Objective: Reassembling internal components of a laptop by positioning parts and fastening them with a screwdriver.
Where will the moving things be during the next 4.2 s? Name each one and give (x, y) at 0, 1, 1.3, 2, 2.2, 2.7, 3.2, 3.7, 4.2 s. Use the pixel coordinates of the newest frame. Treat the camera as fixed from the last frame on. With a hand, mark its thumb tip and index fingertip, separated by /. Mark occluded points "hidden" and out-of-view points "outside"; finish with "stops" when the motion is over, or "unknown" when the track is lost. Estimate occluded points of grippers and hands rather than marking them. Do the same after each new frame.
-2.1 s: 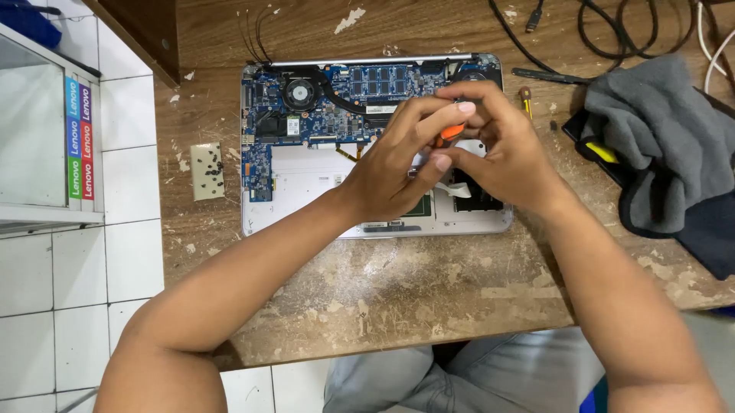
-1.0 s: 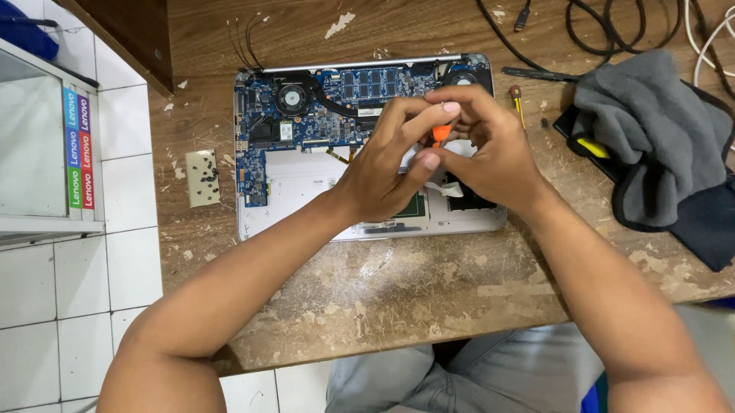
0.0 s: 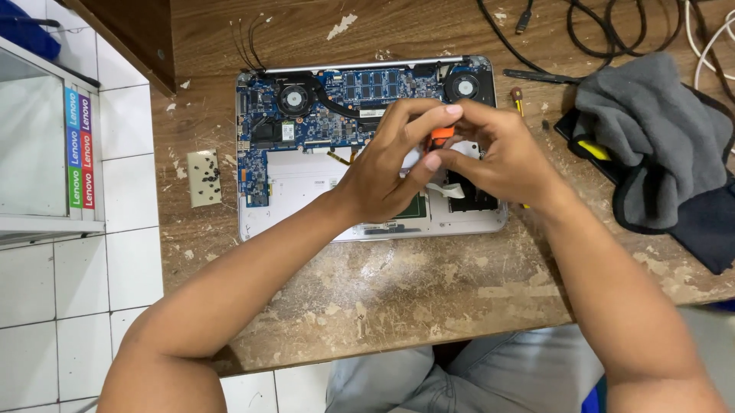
orange and black screwdriver: (440, 137) (441, 143) (441, 136) (442, 137) (444, 146) (487, 100) (460, 123) (466, 114) (464, 115)
left hand: (434, 155)/(453, 109) (436, 165)/(461, 117) (433, 159)/(457, 107) (434, 162)/(457, 113) (440, 169)/(465, 119) (424, 151)/(441, 117) (422, 166)/(419, 163) (418, 172)/(426, 158) (422, 154)/(425, 152)
right hand: (431, 156)/(434, 135) (436, 160)/(428, 152) (424, 151)/(442, 136) (428, 150)/(432, 138) (435, 153)/(424, 142) (457, 112)/(472, 94) (428, 134)/(459, 131) (434, 129)/(472, 125) (433, 129)/(468, 124)

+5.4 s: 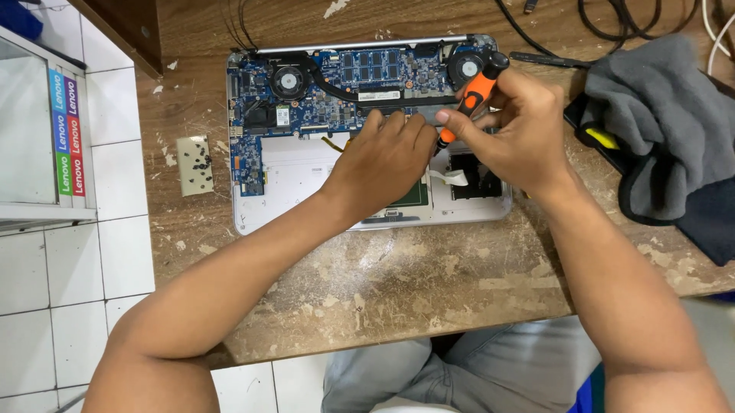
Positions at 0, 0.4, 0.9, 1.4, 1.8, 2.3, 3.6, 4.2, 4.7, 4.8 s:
orange and black screwdriver: (470, 100) (470, 99) (478, 97) (466, 105) (447, 112) (442, 123) (435, 134) (443, 126) (449, 117) (449, 112)
left hand: (424, 137)/(418, 144) (423, 138)/(418, 144) (423, 167)/(422, 149) (422, 170)/(420, 147) (424, 177)/(417, 149) (435, 179)/(421, 150) (432, 174)/(423, 147) (437, 179)/(420, 139) (425, 179)/(409, 172) (426, 177)/(410, 172)
right hand: (438, 113)/(467, 104) (437, 108)/(467, 98) (444, 105)/(475, 99) (433, 127)/(461, 84) (426, 132)/(445, 78) (426, 137)/(437, 99) (434, 143)/(424, 114) (450, 135)/(438, 101) (437, 130)/(434, 81) (432, 134)/(442, 72)

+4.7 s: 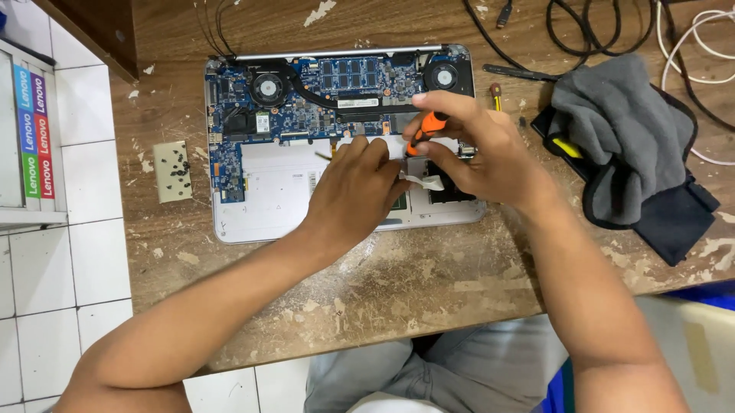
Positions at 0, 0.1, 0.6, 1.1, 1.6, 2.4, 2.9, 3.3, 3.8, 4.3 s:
orange and black screwdriver: (426, 130) (426, 125) (423, 134) (461, 102) (460, 106) (464, 105) (461, 107) (461, 107) (475, 94) (471, 93)
left hand: (405, 186)/(389, 179) (405, 184)/(391, 179) (407, 182)/(394, 179) (396, 165)/(389, 171) (388, 161)/(392, 162) (379, 160)/(399, 154) (382, 158)/(402, 153) (395, 175)/(401, 154) (376, 154)/(379, 151) (362, 143)/(365, 155)
right hand: (415, 142)/(411, 96) (410, 145)/(419, 88) (411, 147)/(410, 98) (437, 115)/(478, 50) (433, 112)/(469, 54) (433, 113)/(473, 62) (434, 118)/(471, 65) (434, 119)/(471, 65) (442, 96)/(493, 54) (441, 94)/(489, 54)

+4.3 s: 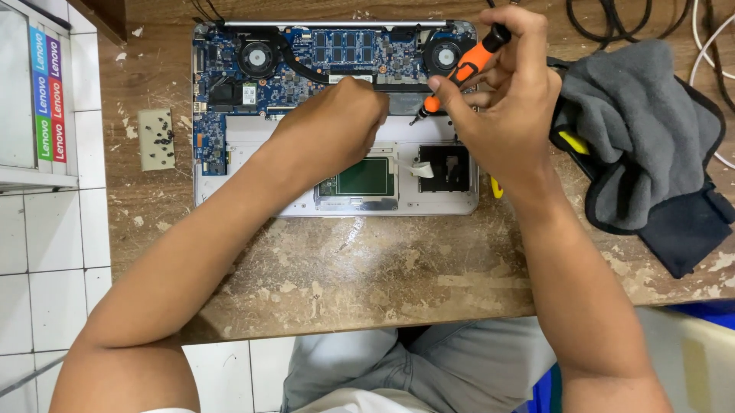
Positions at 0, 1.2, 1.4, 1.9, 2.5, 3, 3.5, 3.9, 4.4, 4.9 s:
orange and black screwdriver: (463, 72) (480, 67) (487, 66) (484, 67) (489, 64) (473, 69) (490, 61) (488, 68) (486, 68) (519, 53)
left hand: (349, 122)/(350, 135) (417, 150)/(414, 127) (425, 151)/(422, 129) (422, 141)/(418, 128) (422, 141)/(405, 106) (418, 137)/(397, 107) (418, 134)/(394, 104) (418, 134)/(394, 106) (414, 134)/(390, 105) (410, 128)/(406, 109)
right hand: (432, 71)/(482, 27) (452, 58)/(509, 23) (463, 47)/(516, 16) (457, 51)/(509, 14) (461, 45)/(516, 14) (444, 62)/(493, 8) (465, 46)/(520, 10) (461, 55)/(525, 33) (459, 66)/(516, 37) (490, 47)/outside

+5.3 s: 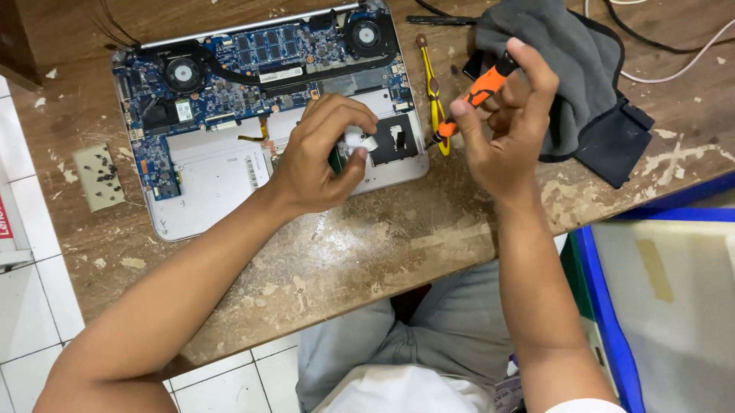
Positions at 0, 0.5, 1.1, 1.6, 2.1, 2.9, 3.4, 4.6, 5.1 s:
orange and black screwdriver: (475, 98) (456, 114) (436, 142) (447, 129) (442, 129) (447, 124) (414, 113) (426, 135) (427, 132)
left hand: (362, 148)/(372, 133) (391, 173)/(408, 149) (390, 170)/(399, 153) (397, 180)/(399, 158) (398, 186)/(402, 155) (397, 185)/(399, 155) (388, 177)/(393, 142) (386, 185)/(397, 151) (390, 181)/(391, 158)
right hand: (459, 97)/(511, 49) (436, 124)/(477, 78) (432, 157)/(444, 129) (431, 150)/(466, 97) (430, 148)/(453, 100) (431, 145)/(463, 90) (406, 142)/(414, 89) (427, 150)/(437, 117) (416, 150)/(429, 107)

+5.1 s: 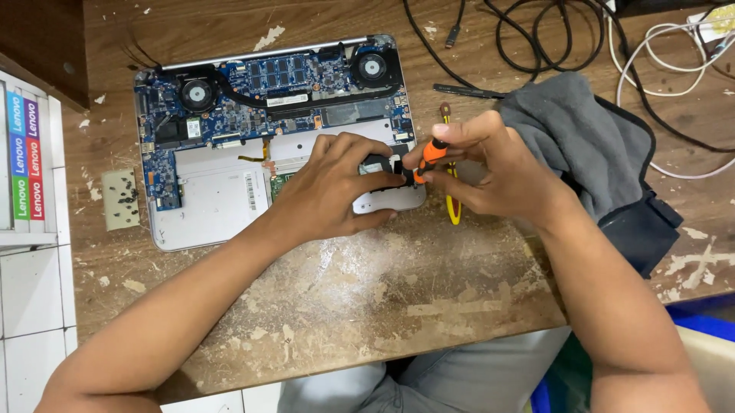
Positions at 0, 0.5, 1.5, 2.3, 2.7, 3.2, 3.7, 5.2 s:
left hand: (392, 215)/(395, 189) (395, 215)/(396, 189) (396, 218)/(399, 186) (397, 218)/(401, 185) (396, 218)/(402, 184) (397, 219)/(400, 185) (392, 219)/(406, 189) (394, 219)/(416, 195)
right hand: (418, 178)/(430, 128) (423, 181)/(431, 128) (427, 183)/(440, 135) (431, 184)/(450, 133) (431, 190)/(446, 148) (427, 182)/(439, 138) (429, 180)/(440, 131) (429, 172)/(440, 125)

